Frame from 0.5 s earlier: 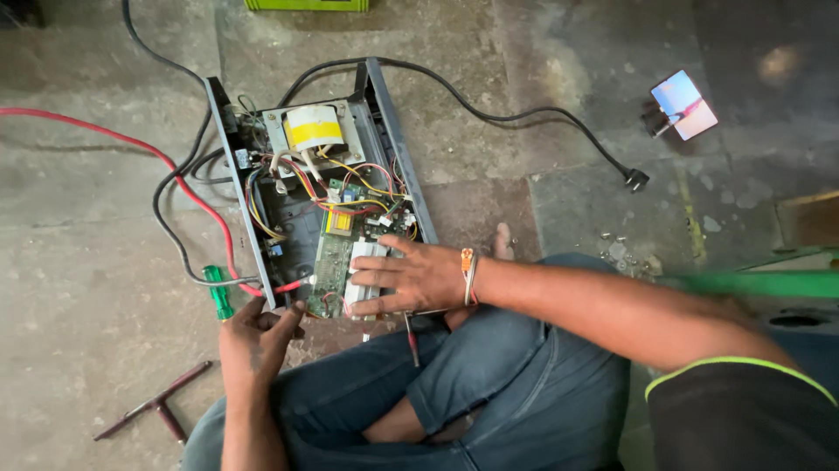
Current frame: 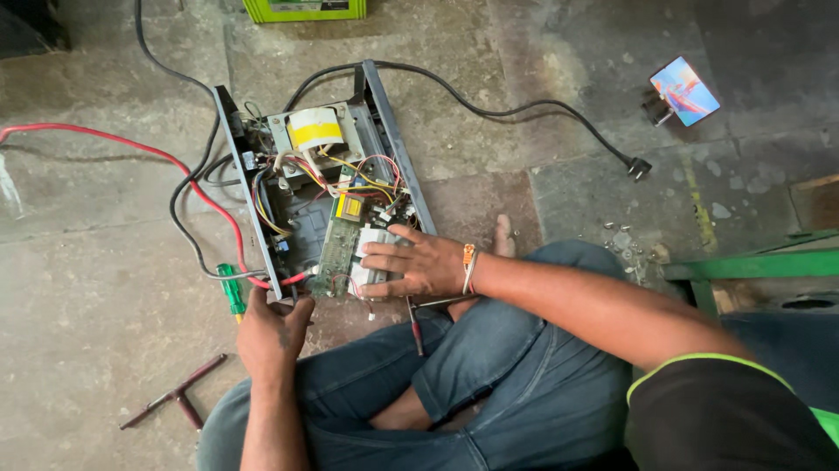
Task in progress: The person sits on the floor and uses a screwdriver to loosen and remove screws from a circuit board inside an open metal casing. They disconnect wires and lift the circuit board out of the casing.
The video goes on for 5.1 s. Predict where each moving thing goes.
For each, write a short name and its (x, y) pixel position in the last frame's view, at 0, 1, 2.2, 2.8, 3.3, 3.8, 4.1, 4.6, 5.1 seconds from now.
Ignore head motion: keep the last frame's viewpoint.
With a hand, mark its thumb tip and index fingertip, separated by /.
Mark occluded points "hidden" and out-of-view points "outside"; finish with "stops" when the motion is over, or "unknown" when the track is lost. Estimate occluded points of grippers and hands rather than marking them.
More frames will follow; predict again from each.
green circuit board with heat sinks: (367, 246) (373, 290) (450, 255) (480, 156) (495, 171) (485, 181) (481, 181) (472, 180) (445, 203)
yellow wire with connector: hidden hidden (405, 265) (405, 265) (405, 265) (392, 297) (383, 301) (371, 300) (362, 297)
thin red wire with connector: hidden hidden hidden hidden (537, 114) (533, 118) (519, 117) (504, 120) (453, 147)
left hand: (308, 300)/(278, 295) (299, 281)/(276, 275) (242, 276)/(249, 293) (246, 281)/(249, 294) (393, 305)/(369, 258) (415, 296)/(410, 288) (411, 300)/(408, 289) (430, 335)/(423, 301) (417, 317)/(406, 286)
right hand: (396, 288)/(364, 294) (418, 309)/(361, 322) (478, 295)/(499, 225) (484, 185)/(527, 110) (525, 169)/(527, 135) (499, 184)/(518, 142) (483, 193)/(525, 142) (471, 203)/(523, 140) (447, 233)/(487, 157)

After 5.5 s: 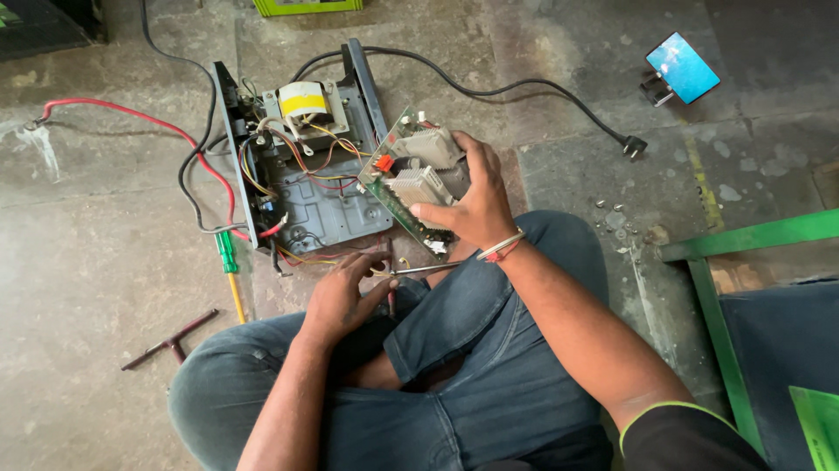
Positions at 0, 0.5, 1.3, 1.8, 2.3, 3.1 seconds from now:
green circuit board with heat sinks: (413, 177) (366, 225) (368, 239) (373, 266) (383, 269) (402, 267)
yellow wire with connector: (338, 264) (298, 261) stops
thin red wire with connector: (419, 123) (403, 147) (376, 186) (367, 219) (385, 229) (454, 204)
left hand: (395, 283)/(385, 251) (391, 282)/(387, 248) (316, 262)/(370, 242) (310, 254)/(373, 235) (310, 255)/(371, 239) (334, 255)/(383, 242)
right hand: (416, 208)/(453, 133) (380, 267)/(392, 177) (372, 255)/(388, 206) (391, 258)/(383, 228) (407, 245)/(410, 233) (503, 164)/(491, 165)

